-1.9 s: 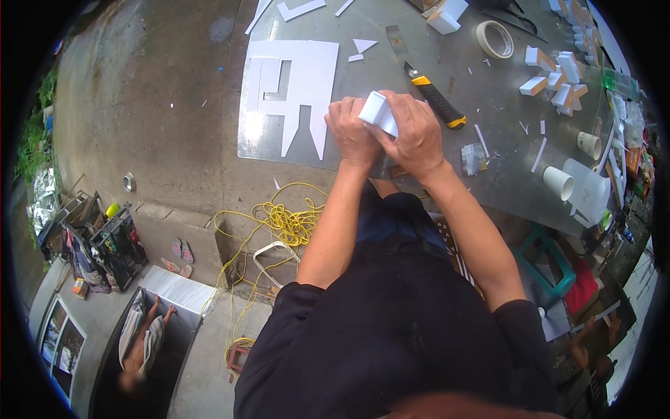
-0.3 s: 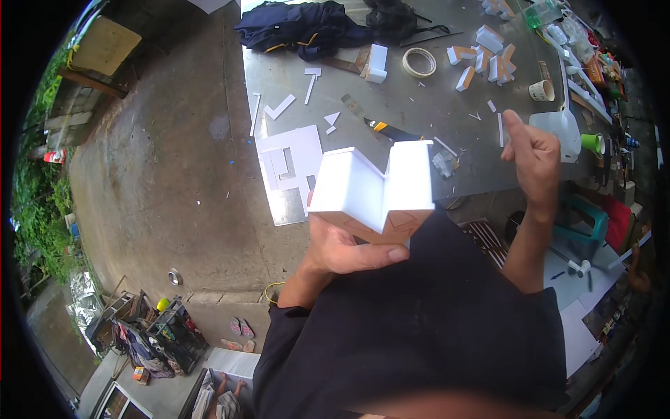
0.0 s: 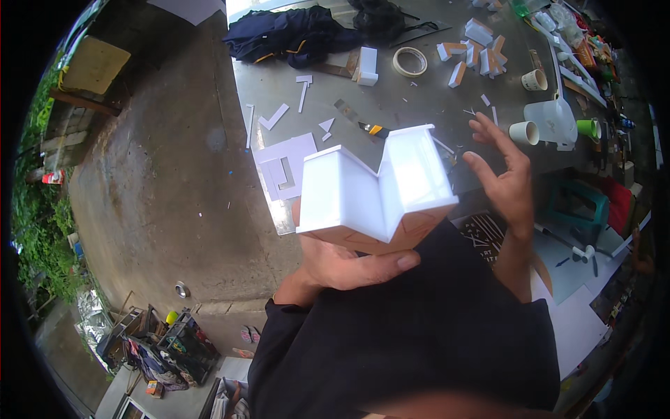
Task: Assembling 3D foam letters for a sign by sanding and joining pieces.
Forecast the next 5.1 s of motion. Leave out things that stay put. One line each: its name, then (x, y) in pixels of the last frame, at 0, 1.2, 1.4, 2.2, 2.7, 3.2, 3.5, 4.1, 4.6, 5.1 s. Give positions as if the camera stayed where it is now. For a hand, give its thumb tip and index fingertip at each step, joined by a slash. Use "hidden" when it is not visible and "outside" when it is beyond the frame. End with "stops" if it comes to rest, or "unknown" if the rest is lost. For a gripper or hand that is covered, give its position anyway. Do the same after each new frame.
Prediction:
white 3D foam letter with brown paper face: (377, 194) (394, 252) (403, 252) (391, 245) (419, 270) (420, 267) (415, 268) (416, 199) (382, 185) (362, 191)
left hand: (401, 273)/(380, 178) (378, 306)/(410, 237) (392, 302)/(416, 230) (396, 304)/(406, 229) (396, 321)/(422, 250) (395, 310)/(417, 259) (408, 305)/(409, 271) (395, 216)/(389, 175) (361, 181)/(363, 169) (365, 185)/(361, 189)
right hand: (470, 156)/(482, 111) (446, 272)/(419, 238) (450, 271)/(423, 238) (481, 278)/(439, 169) (470, 277)/(439, 243) (494, 286)/(450, 232) (490, 284)/(442, 216) (489, 272)/(467, 113) (405, 261)/(435, 140) (433, 269)/(449, 102)

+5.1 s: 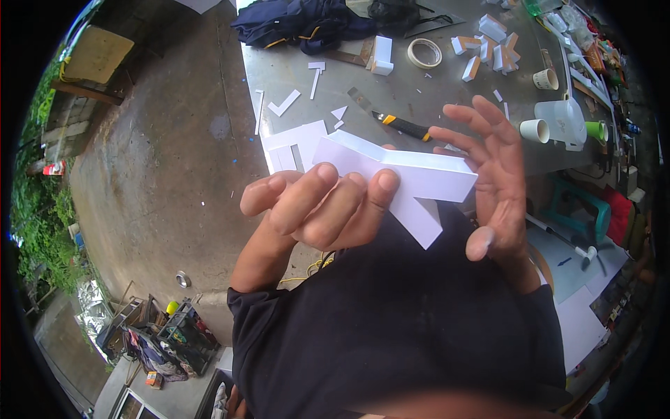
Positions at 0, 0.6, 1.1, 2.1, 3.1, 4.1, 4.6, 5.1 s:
white 3D foam letter with brown paper face: (393, 180) (398, 174) (418, 174) (401, 172) (339, 130) (351, 134) (341, 132) (337, 129)
left hand: (394, 174)/(393, 179) (389, 191)/(406, 172) (382, 230)/(347, 212) (394, 192)/(393, 167) (344, 126)/(337, 127) (353, 135)/(350, 139) (343, 129)/(337, 134) (338, 126)/(317, 123)
right hand: (466, 263)/(478, 95) (423, 189)/(413, 139) (446, 197)/(430, 128) (410, 194)/(417, 143) (461, 197)/(469, 172) (451, 217)/(464, 204) (444, 216)/(458, 207) (467, 212)/(468, 214)

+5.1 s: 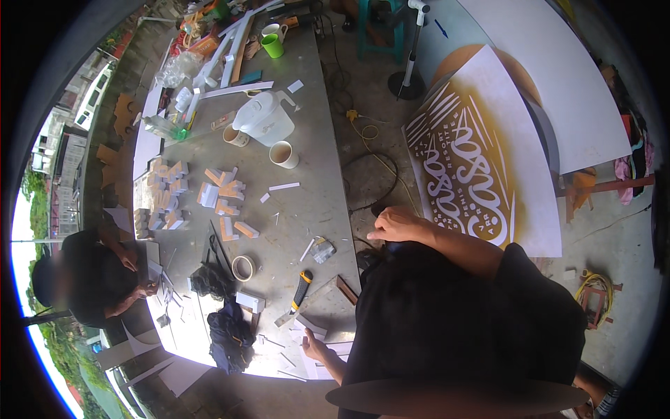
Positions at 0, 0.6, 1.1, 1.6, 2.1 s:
left hand: (306, 329)/(306, 337) (260, 205)/(252, 195) (288, 138)/(308, 132) (296, 184)/(302, 193) (330, 213)/(327, 221)
right hand: (374, 237)/(380, 228) (298, 172)/(281, 151) (342, 85)/(315, 106) (357, 72)/(348, 86) (347, 82)/(341, 95)

